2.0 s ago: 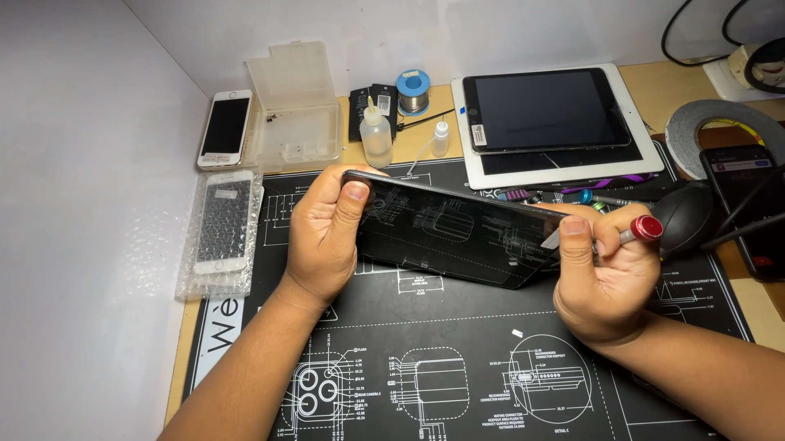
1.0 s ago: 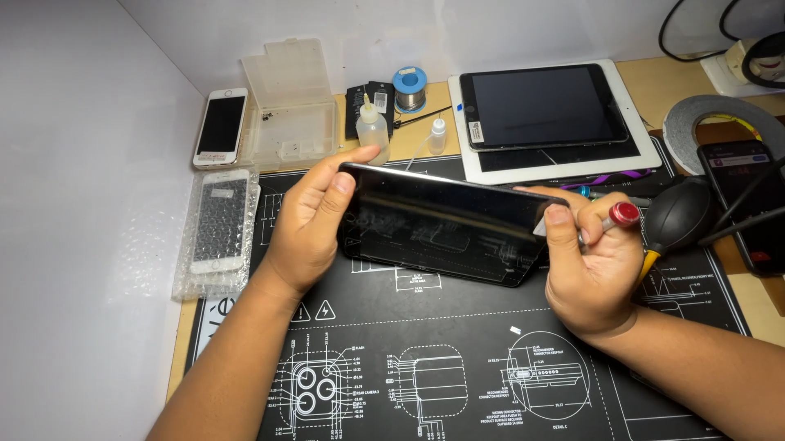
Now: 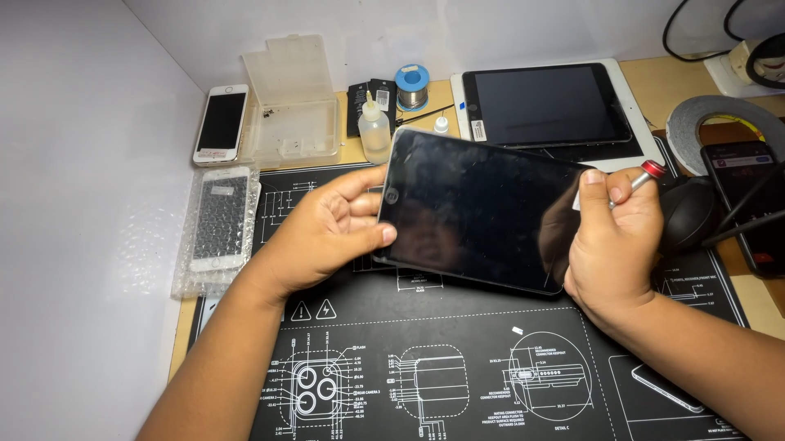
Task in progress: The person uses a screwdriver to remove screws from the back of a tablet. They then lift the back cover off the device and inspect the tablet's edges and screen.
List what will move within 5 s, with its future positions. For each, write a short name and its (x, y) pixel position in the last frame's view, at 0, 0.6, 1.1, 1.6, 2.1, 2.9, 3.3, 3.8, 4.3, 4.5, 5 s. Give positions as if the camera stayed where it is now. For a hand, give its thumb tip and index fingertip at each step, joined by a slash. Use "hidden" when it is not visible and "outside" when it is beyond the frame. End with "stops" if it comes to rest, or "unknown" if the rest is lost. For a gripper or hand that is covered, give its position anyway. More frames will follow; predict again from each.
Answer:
black tablet with cracked screen: (481, 212) (471, 177) (460, 168) (434, 161) (420, 161) (413, 152) (417, 153) (423, 162) (418, 160) (416, 160) (431, 191)
silver screwdriver with red cap: (626, 191) (606, 200) (601, 210) (578, 227) (568, 228) (554, 238) stops
left hand: (393, 234)/(403, 170) (386, 209)/(377, 137) (359, 186)/(357, 132) (346, 166)/(338, 122) (333, 161)/(328, 120) (358, 170)/(337, 117) (360, 169)/(360, 138) (383, 192)/(361, 125) (376, 192)/(360, 124) (375, 190)/(367, 131) (381, 201)/(380, 156)
right hand: (595, 178)/(614, 204) (585, 178)/(610, 198) (577, 183)/(603, 207) (543, 216)/(579, 227) (537, 220)/(569, 225) (518, 232)/(556, 239) (521, 228)/(555, 240) (525, 226)/(556, 233) (518, 227)/(554, 240) (515, 229)/(552, 240) (521, 230)/(557, 244)

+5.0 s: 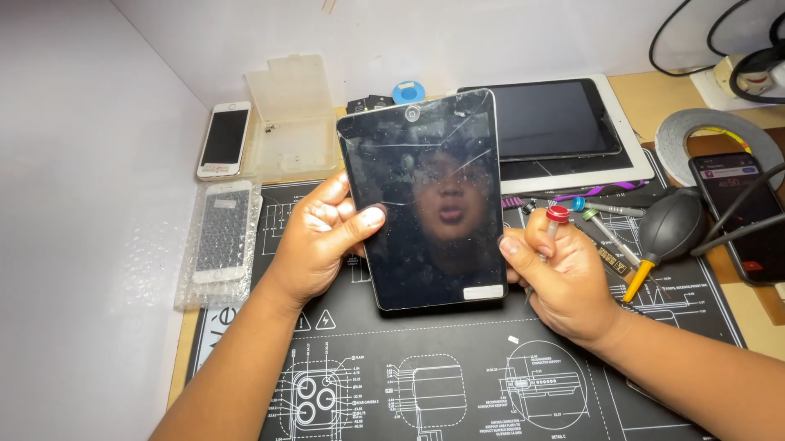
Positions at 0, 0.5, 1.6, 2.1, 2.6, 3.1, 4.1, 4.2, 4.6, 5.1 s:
black tablet with cracked screen: (426, 202) (446, 242) (450, 258) (457, 245) (445, 243) (438, 293) (436, 315) stops
silver screwdriver with red cap: (545, 249) (550, 247) (584, 208) (577, 221) (561, 235) (605, 183) (567, 198) (565, 197) (559, 204) (524, 215)
left hand: (378, 212)/(377, 169) (396, 236)/(401, 187) (409, 242)/(418, 198) (448, 254)/(406, 176) (484, 306)/(393, 178) (433, 381)/(454, 219) (437, 397)/(467, 260) (436, 396)/(464, 266) (437, 400)/(462, 271) (441, 319)/(439, 234)
right hand: (513, 239)/(549, 252) (525, 237)/(557, 255) (548, 187)/(587, 211) (547, 186)/(581, 213) (518, 209)/(564, 227) (627, 147)/(592, 183) (590, 164)/(561, 191) (589, 165)/(558, 192) (581, 174)/(550, 200) (525, 200)/(510, 210)

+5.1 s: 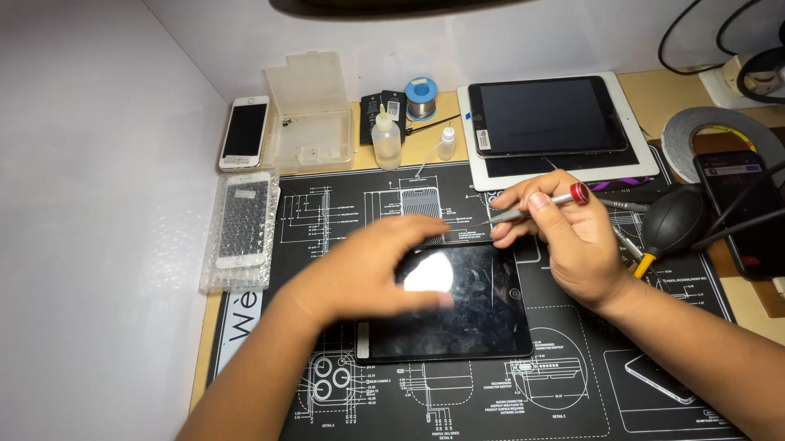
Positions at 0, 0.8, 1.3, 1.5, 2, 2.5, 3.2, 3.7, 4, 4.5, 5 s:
silver screwdriver with red cap: (531, 209) (437, 198) (491, 203) (486, 208) (491, 209) (494, 207) (524, 225) (473, 270) (469, 277) (465, 268) (465, 268)
left hand: (451, 305)/(449, 227) (389, 218)/(389, 216) (282, 153)/(282, 161) (292, 151)/(288, 153) (305, 152)/(308, 151) (278, 254)/(277, 257) (365, 293)/(350, 256) (374, 290)/(359, 255) (372, 286)/(358, 255) (386, 306)/(361, 255) (383, 278)/(367, 253)
right hand: (532, 195)/(517, 205) (447, 180)/(434, 191) (495, 190)/(483, 200) (486, 199)/(476, 208) (496, 197)/(483, 208) (495, 194)/(490, 201) (525, 193)/(511, 220) (492, 381)/(485, 276) (481, 374)/(485, 286) (479, 371)/(483, 285) (481, 363)/(481, 278)

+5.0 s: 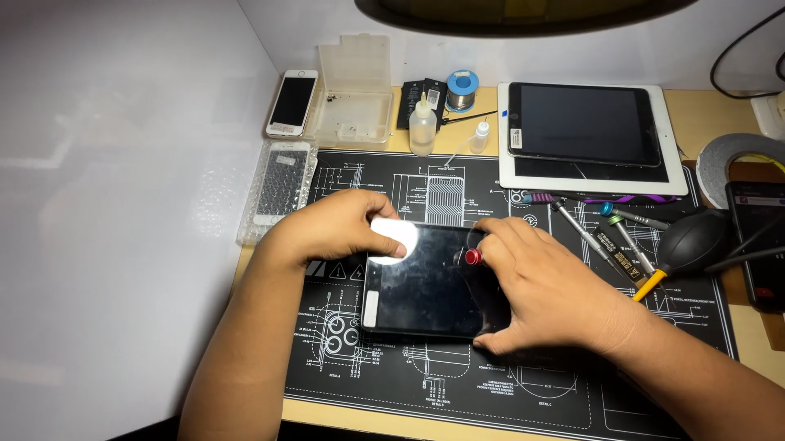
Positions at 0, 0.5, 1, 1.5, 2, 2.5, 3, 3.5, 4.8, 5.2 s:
black tablet with cracked screen: (448, 281) (449, 248) (449, 231) (463, 212) (472, 206) (486, 202) (465, 198) (454, 212) stops
silver screwdriver with red cap: (480, 256) (492, 238) (502, 234) (516, 220) (521, 218) (529, 217) (532, 220) (552, 241) (564, 225) (572, 230)
left hand: (403, 253)/(391, 229) (402, 205)/(407, 187) (404, 193)/(424, 158) (391, 251)/(426, 151) (421, 233)/(450, 160) (441, 226)/(464, 161) (404, 183)/(432, 145) (392, 164)/(417, 143) (385, 179)/(411, 159) (387, 145)/(408, 128)
right hand: (481, 344)/(493, 267) (474, 313)/(497, 240) (464, 295)/(503, 233) (455, 291)/(509, 221) (445, 293)/(506, 220) (458, 292)/(507, 200) (470, 268)/(519, 201) (500, 242)/(533, 259) (519, 218)/(551, 252) (528, 226)/(553, 258)

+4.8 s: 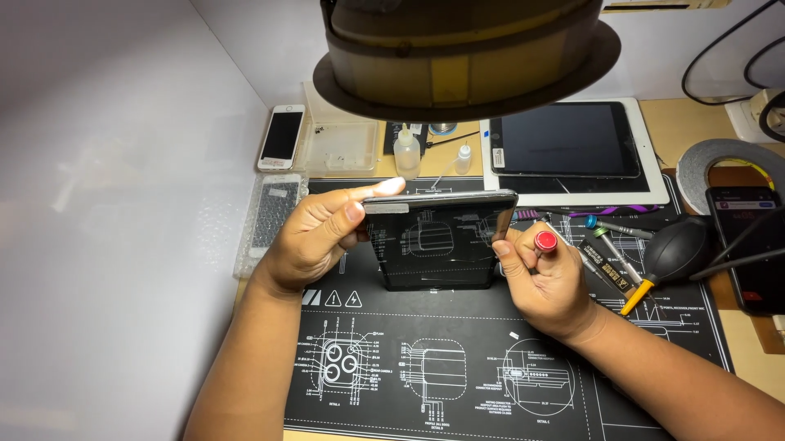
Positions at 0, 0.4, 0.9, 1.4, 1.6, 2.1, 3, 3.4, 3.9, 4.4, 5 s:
black tablet with cracked screen: (438, 240) (442, 238) (444, 243) (434, 249) (430, 251) (431, 250) (435, 248) (436, 247) (445, 240) (454, 232) (448, 241)
silver screwdriver with red cap: (543, 245) (554, 248) (543, 315) (532, 325) (530, 323) (531, 310) (533, 297) (532, 288) (540, 293) (542, 293) (534, 305)
left hand: (367, 214)/(391, 192) (365, 184)/(384, 166) (377, 190)/(372, 188) (381, 195)/(362, 195) (379, 195)/(357, 199) (374, 189)/(356, 202) (371, 188)/(358, 199) (371, 193)/(359, 199) (409, 218)/(388, 180) (505, 306)/(383, 158) (505, 305)/(379, 166)
right hand: (501, 240)/(533, 271) (511, 246)/(537, 276) (494, 292)/(525, 315) (484, 302)/(518, 319) (484, 309)/(514, 318) (486, 302)/(509, 311) (488, 297)/(524, 284) (486, 299)/(505, 280) (498, 292)/(538, 281) (501, 293)/(539, 283) (496, 309)/(513, 305)

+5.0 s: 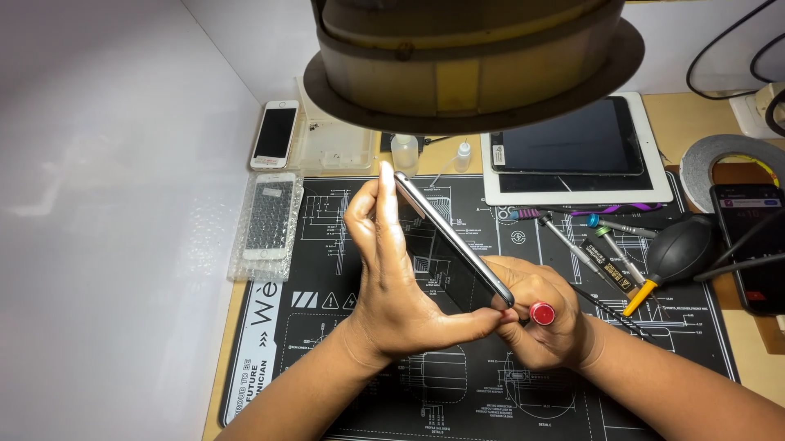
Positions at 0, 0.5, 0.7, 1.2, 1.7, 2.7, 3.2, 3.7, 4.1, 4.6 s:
black tablet with cracked screen: (450, 246) (448, 243) (448, 244) (442, 260) (452, 271) (479, 280) (479, 287) (468, 278) (469, 260) (473, 261)
silver screwdriver with red cap: (538, 312) (530, 319) (525, 323) (593, 358) (611, 354) (604, 354) (590, 346) (584, 325) (597, 279) (599, 270)
left hand: (509, 313)/(377, 169) (504, 303)/(370, 169) (506, 307)/(364, 173) (521, 313)/(339, 207) (457, 301)/(362, 201) (449, 273)/(433, 250) (484, 287)/(472, 270) (433, 275)/(442, 259) (408, 255)/(428, 241) (407, 258)/(421, 257)
right hand: (500, 316)/(517, 312) (484, 312)/(515, 316) (489, 307)/(516, 316) (510, 331)/(561, 348) (522, 308)/(551, 347) (527, 309)/(561, 335) (530, 311)/(561, 339) (532, 311)/(526, 281) (549, 285)/(531, 252) (560, 274)/(541, 246)

